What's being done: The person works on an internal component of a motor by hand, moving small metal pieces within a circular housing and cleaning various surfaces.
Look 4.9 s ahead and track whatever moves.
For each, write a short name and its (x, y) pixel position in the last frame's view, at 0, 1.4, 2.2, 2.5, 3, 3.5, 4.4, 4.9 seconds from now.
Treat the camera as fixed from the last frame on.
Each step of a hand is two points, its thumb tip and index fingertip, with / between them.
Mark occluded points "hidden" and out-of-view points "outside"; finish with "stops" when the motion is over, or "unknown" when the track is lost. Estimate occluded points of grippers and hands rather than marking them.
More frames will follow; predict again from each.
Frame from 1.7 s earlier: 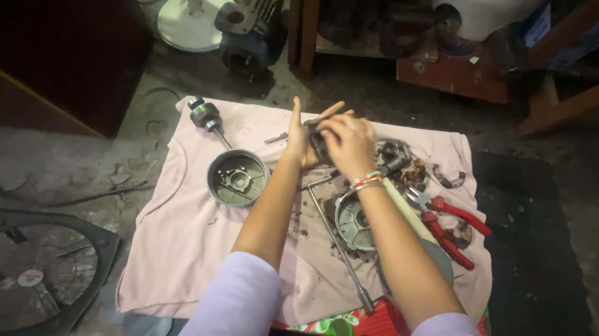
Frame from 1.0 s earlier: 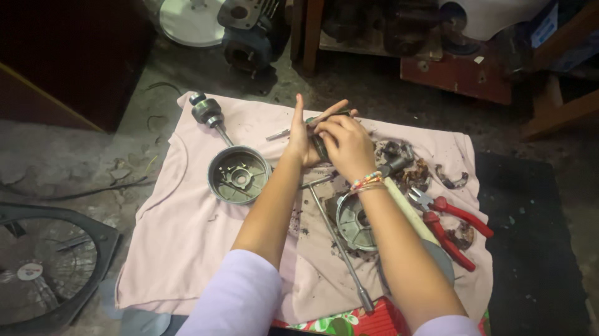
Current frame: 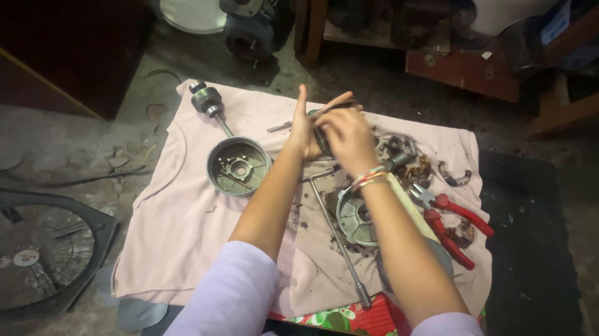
right hand: (327, 128)/(323, 126) (335, 121)/(331, 117) (325, 126)/(322, 125) (327, 126)/(324, 125) (344, 121)/(341, 118) (334, 125)/(329, 122) (346, 118)/(341, 118) (331, 128)/(327, 128)

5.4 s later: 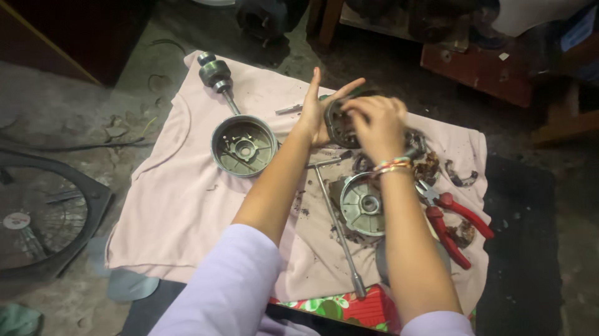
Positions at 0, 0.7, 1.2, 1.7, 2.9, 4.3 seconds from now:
right hand: (352, 111)/(348, 111) (337, 116)/(332, 114) (336, 118)/(329, 117) (341, 115)/(335, 113) (394, 99)/(392, 92) (345, 116)/(341, 112)

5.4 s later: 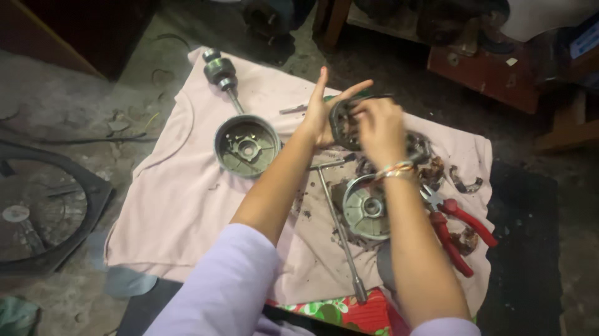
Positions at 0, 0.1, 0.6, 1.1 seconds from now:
right hand: (358, 116)/(355, 110) (345, 118)/(341, 115) (363, 117)/(358, 113) (342, 123)/(344, 113)

